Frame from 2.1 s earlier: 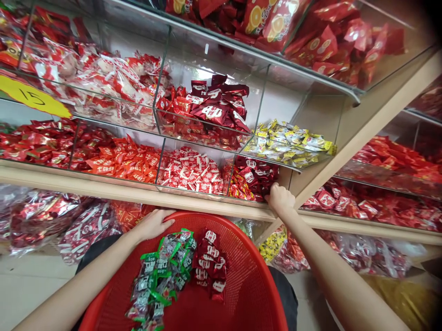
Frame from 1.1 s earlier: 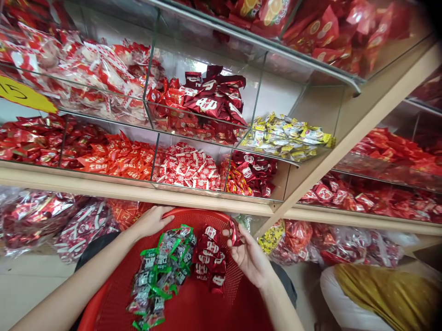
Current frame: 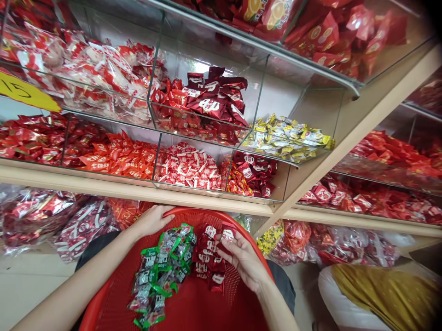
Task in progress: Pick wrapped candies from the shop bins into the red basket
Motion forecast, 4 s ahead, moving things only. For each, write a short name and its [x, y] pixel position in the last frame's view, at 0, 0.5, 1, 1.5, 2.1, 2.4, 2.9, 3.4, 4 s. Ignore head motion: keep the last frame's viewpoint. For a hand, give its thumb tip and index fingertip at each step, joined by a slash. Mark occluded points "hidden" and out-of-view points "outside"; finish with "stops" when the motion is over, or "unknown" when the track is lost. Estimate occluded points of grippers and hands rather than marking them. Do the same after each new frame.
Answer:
dark red wrapped candy: [227, 236] [229, 251] [222, 253] stops
dark red wrapped candy: hidden hidden hidden hidden hidden hidden [267, 182] [266, 188] [229, 238]
right hand: [226, 240]/[224, 230] [231, 243]/[230, 243] [227, 250]/[228, 246] [239, 227]/[237, 231] [258, 186]/[261, 184] [263, 184]/[259, 183] [267, 186]/[266, 184] [272, 190]/[280, 194] [235, 242]/[241, 249]

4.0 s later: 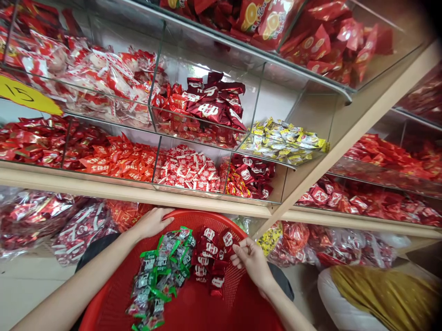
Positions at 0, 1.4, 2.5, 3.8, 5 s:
dark red wrapped candy: hidden hidden hidden [224, 216] [197, 247]
left hand: [174, 218]/[179, 211] [175, 219]/[178, 211] [174, 217]/[178, 210] [175, 216]/[178, 210] [195, 250]/[198, 251]
right hand: [234, 244]/[239, 250] [227, 250]/[229, 253] [258, 186]/[261, 191] [233, 215]/[230, 218] [203, 241]/[202, 247]

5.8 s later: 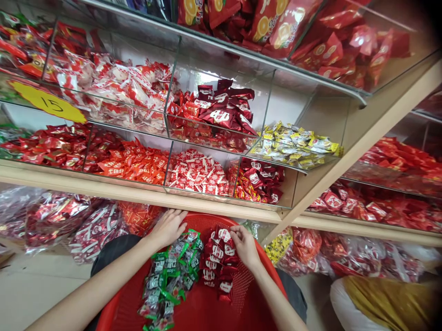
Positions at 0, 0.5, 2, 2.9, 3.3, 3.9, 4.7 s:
dark red wrapped candy: hidden hidden hidden [228, 243] [228, 239] [229, 232] [220, 247]
right hand: [231, 230]/[230, 230] [231, 231]/[232, 230] [260, 174]/[260, 172] [229, 244]/[228, 243] [221, 255]/[220, 251] [237, 229]/[238, 234] [230, 247]/[236, 256]

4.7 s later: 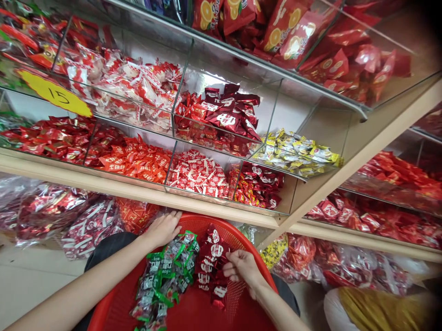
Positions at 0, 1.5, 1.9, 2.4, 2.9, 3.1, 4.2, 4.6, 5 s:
dark red wrapped candy: hidden hidden hidden hidden hidden hidden [266, 185] [270, 182] [251, 210]
right hand: [226, 250]/[232, 259] [266, 183]/[263, 178] [245, 167]/[248, 163] [251, 169]/[252, 167] [256, 184]/[256, 174] [258, 190]/[259, 179] [264, 187]/[264, 177] [266, 186]/[269, 181] [256, 210]/[246, 207]

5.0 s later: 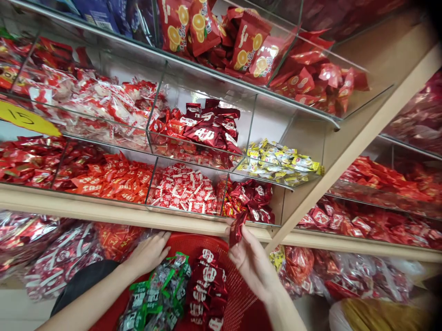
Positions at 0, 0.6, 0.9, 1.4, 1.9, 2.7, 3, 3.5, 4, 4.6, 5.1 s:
dark red wrapped candy: [237, 229] [220, 255] [219, 257] [210, 256] [197, 263] [201, 256] [200, 256] [199, 255] [199, 251] [204, 257] [203, 258]
left hand: [167, 246]/[170, 234] [169, 245]/[172, 233] [170, 245]/[172, 233] [176, 245]/[181, 235] [189, 266]/[188, 269] [187, 256]/[186, 260] [185, 257]/[189, 257] [185, 257]/[188, 257] [183, 253]/[190, 245] [175, 244]/[179, 231] [178, 248]/[185, 234]
right hand: [242, 228]/[232, 225] [226, 252]/[217, 243] [226, 253]/[221, 253] [218, 253]/[215, 258] [201, 257]/[200, 260] [216, 252]/[220, 247] [215, 253]/[218, 250] [214, 255]/[210, 249] [214, 256]/[209, 257] [216, 257]/[212, 259] [217, 256]/[213, 258]

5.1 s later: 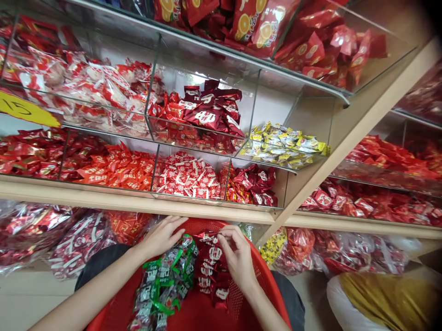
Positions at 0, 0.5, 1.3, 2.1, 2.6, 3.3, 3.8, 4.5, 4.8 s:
dark red wrapped candy: [209, 239] [204, 236] [201, 230] [199, 228] [200, 227] stops
red candy with white label: hidden hidden hidden hidden [242, 180] [253, 203] [241, 223] [243, 236] [242, 242]
left hand: [184, 231]/[190, 219] [196, 241]/[191, 248] [189, 232]/[190, 240] [187, 231]/[186, 240] [188, 231]/[186, 239] [188, 230]/[189, 238] stops
right hand: [222, 237]/[218, 238] [219, 236]/[219, 237] [235, 222]/[232, 221] [244, 183]/[252, 169] [238, 181]/[243, 174] [265, 197]/[251, 194] [259, 213]/[238, 211] [240, 234]/[237, 230] [241, 239]/[235, 235]

